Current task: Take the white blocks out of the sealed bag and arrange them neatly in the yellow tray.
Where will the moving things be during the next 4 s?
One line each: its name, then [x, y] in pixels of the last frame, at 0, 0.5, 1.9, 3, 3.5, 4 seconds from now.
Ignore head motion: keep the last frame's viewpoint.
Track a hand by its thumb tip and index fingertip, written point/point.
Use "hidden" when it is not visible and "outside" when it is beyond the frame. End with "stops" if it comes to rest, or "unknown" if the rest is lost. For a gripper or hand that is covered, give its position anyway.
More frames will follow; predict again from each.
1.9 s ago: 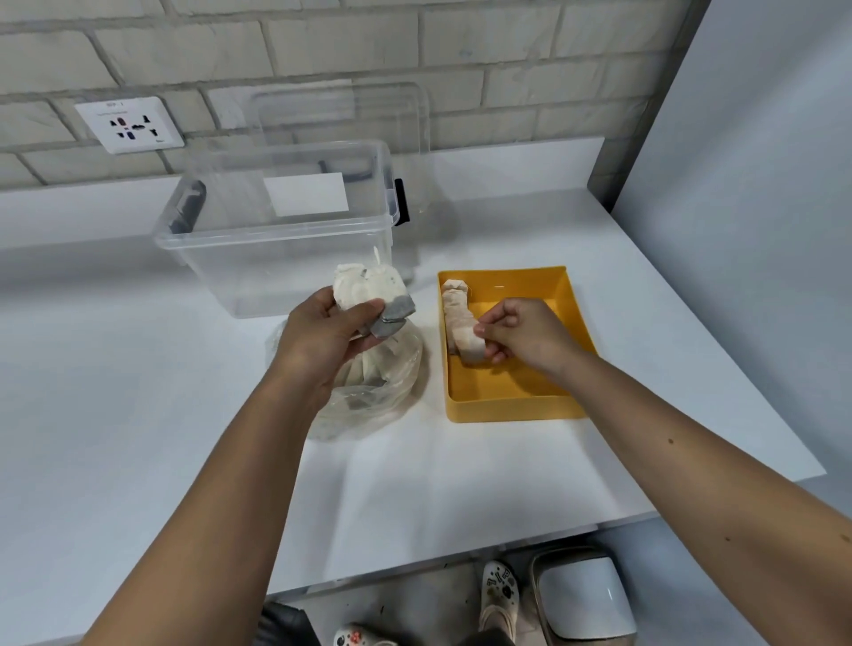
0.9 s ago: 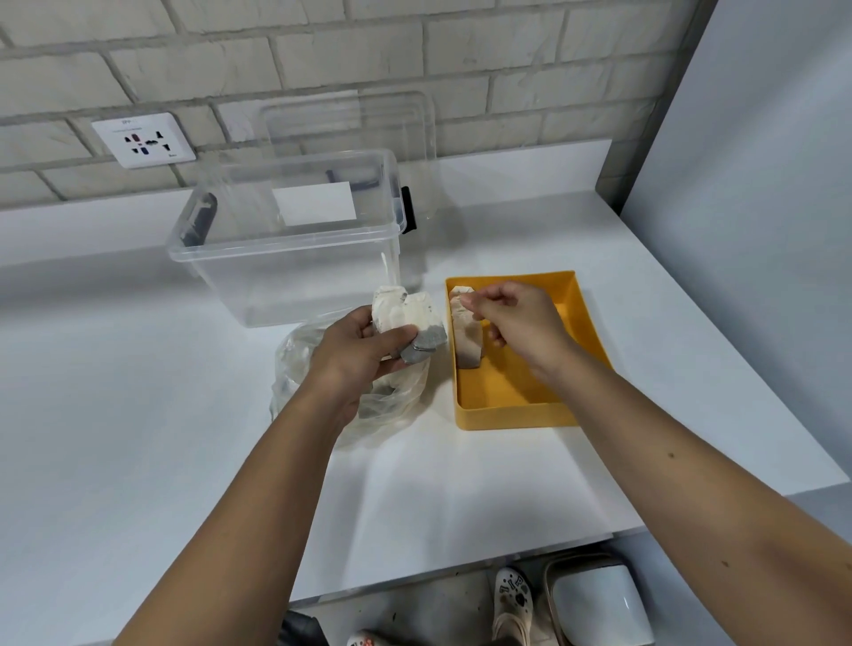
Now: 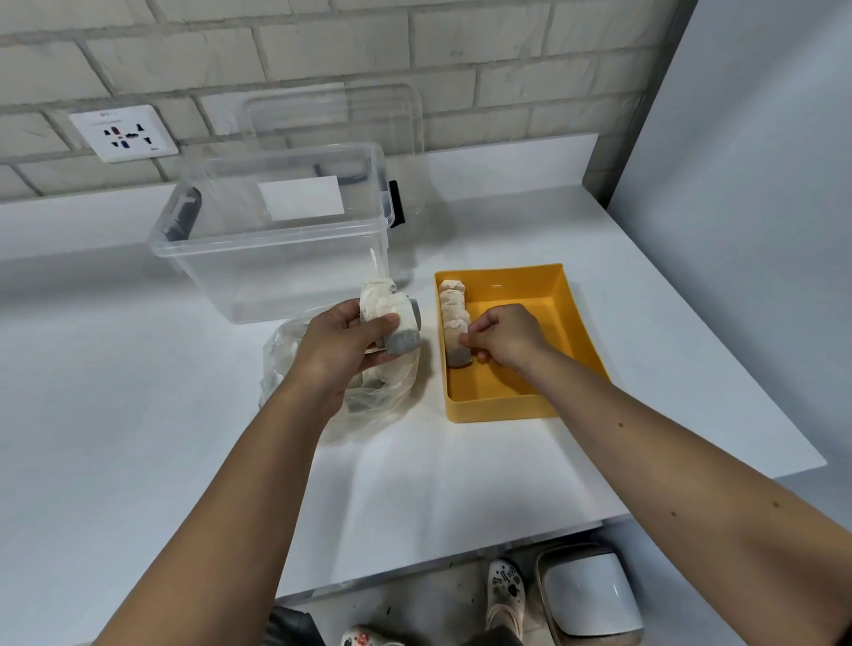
bunch of white sachet blocks: [391, 317] [411, 305] [411, 313] [405, 325] [404, 325] [414, 325]
white sachet block: hidden [432, 333] [457, 354] hidden hidden hidden
left hand: [395, 320]/[394, 305] [421, 315]/[424, 311] [408, 315]/[415, 315] [412, 331]/[412, 323] [398, 320]/[410, 326] [406, 305]/[420, 315]
right hand: [457, 337]/[468, 336] [433, 315]/[442, 309] [460, 304]/[464, 307] [477, 371]/[485, 372] [459, 368]/[472, 351] [435, 318]/[445, 314]

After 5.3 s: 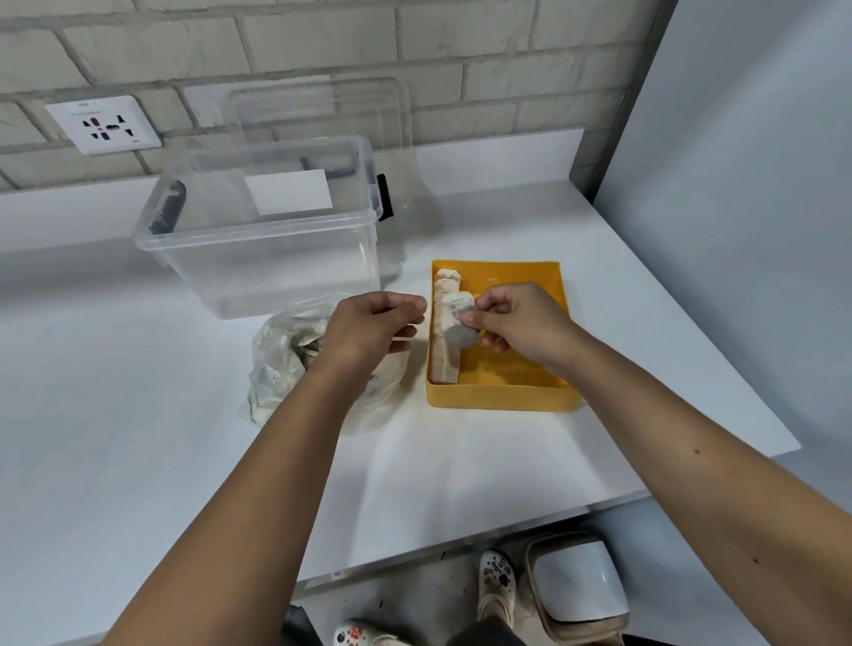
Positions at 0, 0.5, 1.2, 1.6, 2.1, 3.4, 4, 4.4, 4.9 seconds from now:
bunch of white sachet blocks: [459, 320] [447, 364] hidden hidden hidden hidden hidden hidden hidden
bunch of white sachet blocks: hidden hidden hidden [342, 361] [350, 360] [341, 316] [322, 317] [363, 312] [371, 318]
white sachet block: hidden hidden hidden hidden hidden [358, 318] [440, 273] [452, 361] [442, 362]
left hand: [421, 305]/[424, 308] [390, 306]/[391, 306] [326, 343]/[335, 339] [328, 369]/[323, 352] [344, 362]/[323, 377] [336, 316]/[355, 312] [325, 309]/[340, 311] [364, 310]/[375, 306] [372, 316]/[380, 318]
right hand: [463, 319]/[471, 322] [443, 364]/[457, 360] [350, 354]/[334, 352] [362, 349]/[345, 329] [364, 351]/[353, 338] [365, 315]/[368, 311] [451, 277]/[455, 275] [457, 369]/[467, 364] [444, 372]/[457, 368]

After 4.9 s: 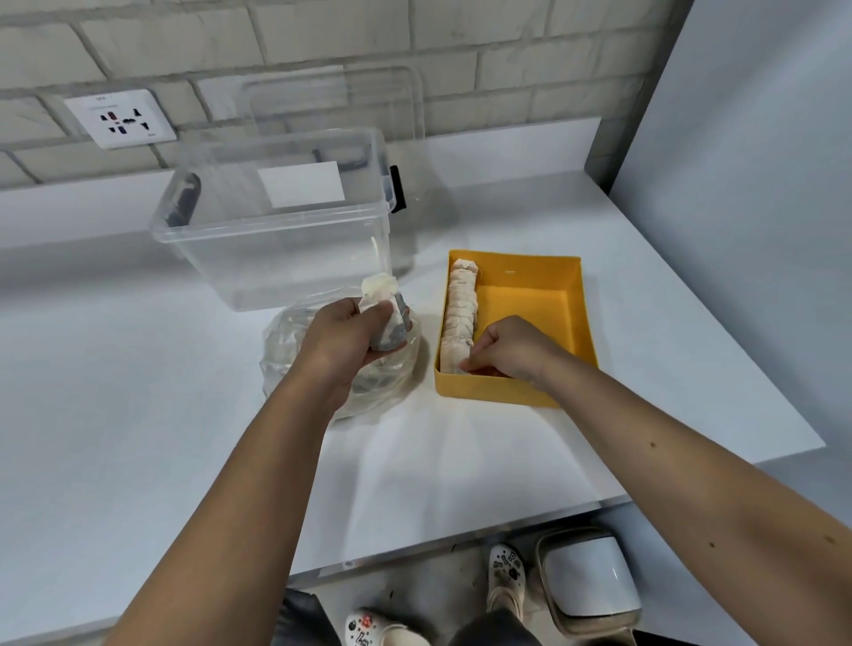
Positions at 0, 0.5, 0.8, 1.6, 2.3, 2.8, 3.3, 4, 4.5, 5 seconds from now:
bunch of white sachet blocks: [385, 310] [420, 319] [409, 315] [403, 307] [397, 314] [428, 307] [468, 275] [459, 280] [473, 287] [454, 274]
white sachet block: hidden hidden hidden [411, 337] [466, 365] stops
white sachet block: hidden hidden hidden hidden hidden hidden [477, 290] [504, 279] [499, 266] [498, 236]
left hand: [386, 309]/[394, 310] [423, 315]/[426, 318] [413, 311]/[419, 312] [408, 306]/[417, 310] [391, 304]/[399, 305] [431, 299]/[430, 305] [460, 272]/[470, 275] [449, 278]/[455, 283] [471, 286]/[472, 285] [450, 267]/[450, 268]
right hand: [457, 365]/[470, 361] [461, 302]/[460, 308] [421, 301]/[434, 303] [415, 338]/[427, 334] [470, 382]/[480, 375] [462, 296]/[475, 297] [481, 274]/[488, 275] [508, 266]/[500, 264] [490, 284]/[484, 249] [512, 232]/[511, 221]

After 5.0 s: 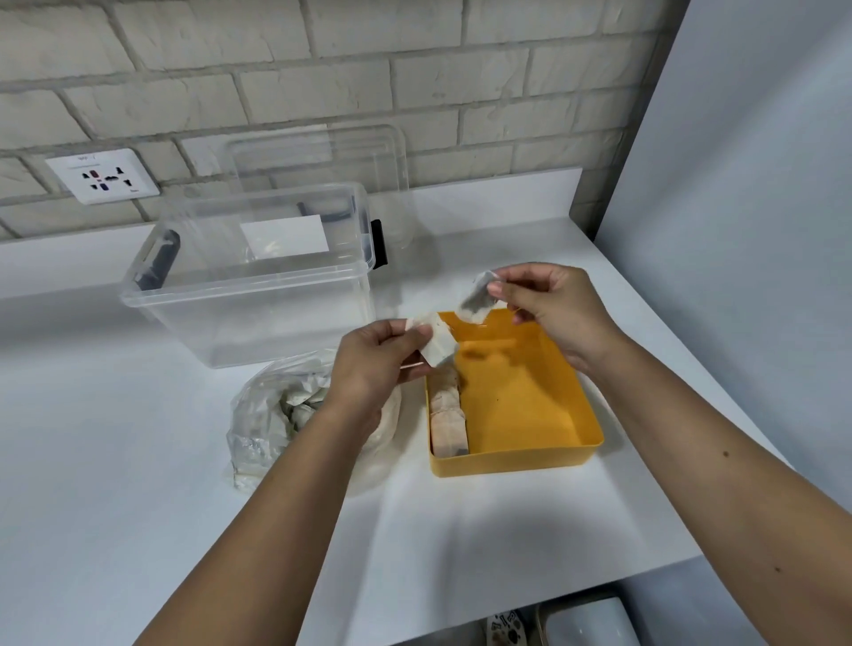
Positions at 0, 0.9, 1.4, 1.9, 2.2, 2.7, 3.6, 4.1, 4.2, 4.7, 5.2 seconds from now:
bunch of white sachet blocks: [433, 340] [425, 345] [459, 331] [466, 346] [460, 348] [453, 354] [453, 354] hidden hidden hidden hidden
white sachet block: [479, 296] [464, 337] [463, 330] [463, 323] hidden hidden hidden hidden hidden hidden hidden
bunch of white sachet blocks: hidden hidden hidden hidden hidden hidden [299, 398] [310, 376] [321, 380] [389, 349] [408, 353]
white sachet block: hidden hidden hidden hidden hidden hidden hidden [334, 346] [340, 349] [486, 329] [468, 350]
left hand: [428, 330]/[429, 331] [415, 334]/[418, 337] [442, 321]/[446, 323] [386, 326]/[393, 323] [290, 334]/[296, 331] [288, 416]/[298, 418] [289, 402]/[288, 418] [323, 371]/[331, 370] [342, 377]/[344, 367] [383, 345]/[392, 345] [402, 346]/[405, 347]
right hand: [493, 293]/[491, 282] [469, 317]/[471, 312] [468, 320]/[470, 317] [469, 337]/[476, 338] [449, 325]/[464, 318] [312, 400]/[299, 396] [304, 408]/[302, 376] [334, 349]/[343, 353] [350, 342]/[355, 347] [492, 322]/[496, 330] [473, 339]/[480, 339]

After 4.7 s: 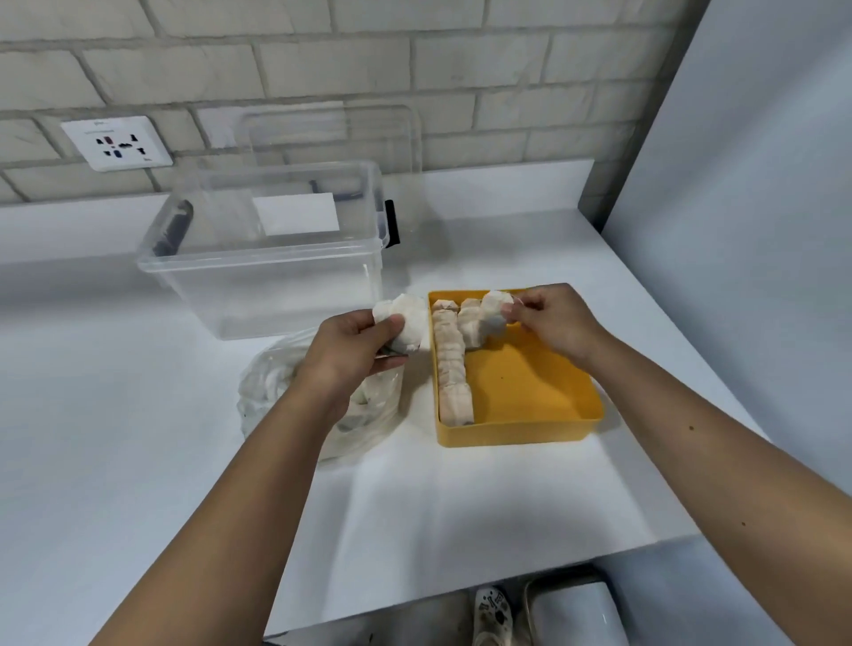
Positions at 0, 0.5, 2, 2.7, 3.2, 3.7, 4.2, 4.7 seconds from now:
bunch of white sachet blocks: [403, 324] [422, 328] [426, 329] [453, 325] [479, 355] [465, 357] stops
white sachet block: [495, 312] [476, 333] hidden hidden hidden hidden hidden hidden
left hand: [397, 320]/[405, 321] [415, 322]/[417, 324] [414, 318]/[421, 325] [440, 318]/[441, 319] [396, 319]/[401, 320] [314, 350]/[321, 349] [337, 390]/[338, 397] [352, 384]/[337, 400]
right hand: [502, 305]/[504, 313] [481, 322]/[488, 322] [481, 326]/[485, 330] [462, 319]/[465, 315] [482, 349]/[488, 355] [351, 357]/[346, 352] [371, 376]/[361, 381] [379, 364]/[370, 366]

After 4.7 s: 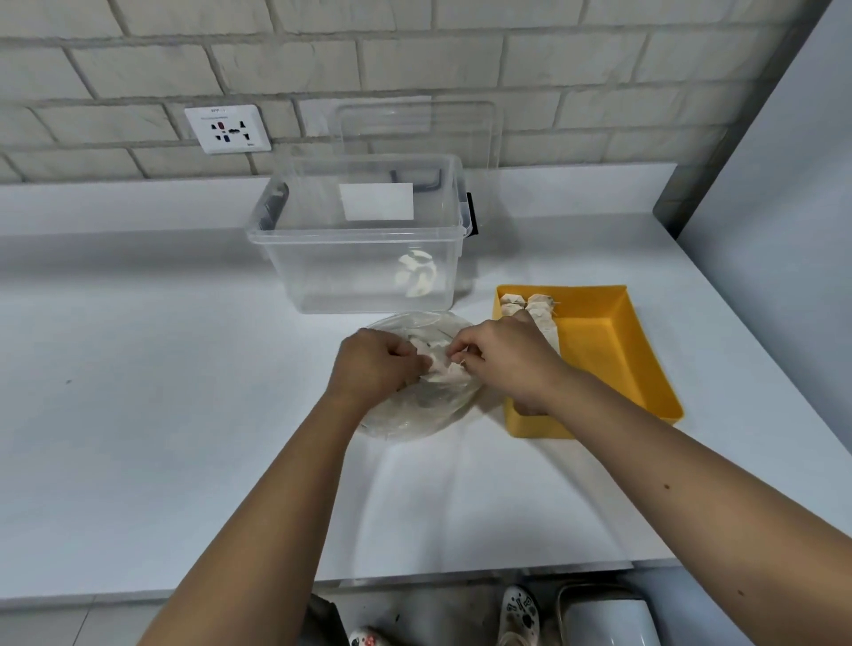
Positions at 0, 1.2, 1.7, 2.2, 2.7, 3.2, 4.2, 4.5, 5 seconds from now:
bunch of white sachet blocks: [438, 362] [408, 327] [452, 317] [506, 321] [502, 325] [513, 331] [519, 316] [506, 307] [487, 316]
white sachet block: hidden [447, 443] [558, 325] [559, 355] [551, 358] [549, 359] hidden hidden hidden
white sachet block: hidden hidden hidden hidden hidden hidden [534, 352] [551, 331] [553, 374]
left hand: [427, 361]/[412, 375] [400, 327]/[380, 340] [441, 319]/[423, 331] [493, 322]/[482, 329] [491, 326]/[481, 334] [500, 334]/[488, 340] [528, 324]/[534, 326] [508, 309]/[514, 306] [489, 322]/[495, 314]
right hand: [454, 345]/[444, 347] [451, 455]/[468, 454] [552, 321]/[547, 316] [552, 350]/[557, 357] [548, 353]/[558, 350] [558, 314]/[569, 314] [539, 335]/[549, 331] [568, 325]/[570, 320] [559, 365]/[562, 359]

